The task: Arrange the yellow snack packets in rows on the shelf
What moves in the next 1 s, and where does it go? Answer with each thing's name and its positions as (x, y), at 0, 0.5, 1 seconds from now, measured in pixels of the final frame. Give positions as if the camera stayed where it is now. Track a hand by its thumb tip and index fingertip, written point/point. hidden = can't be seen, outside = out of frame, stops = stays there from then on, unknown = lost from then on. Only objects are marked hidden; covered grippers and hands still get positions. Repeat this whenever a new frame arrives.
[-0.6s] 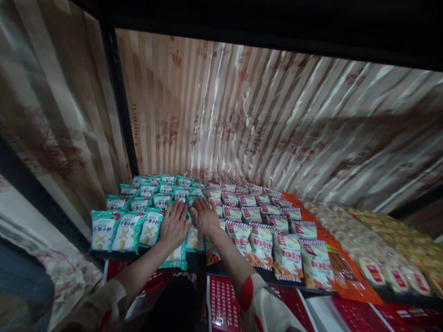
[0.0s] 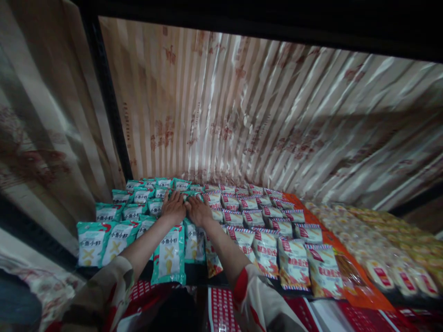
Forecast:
left hand: (184, 203)/(184, 195) (190, 201)/(187, 195) (202, 202)/(199, 197)
right hand: (186, 203)/(186, 199) (194, 199)/(196, 194) (207, 201)/(205, 197)

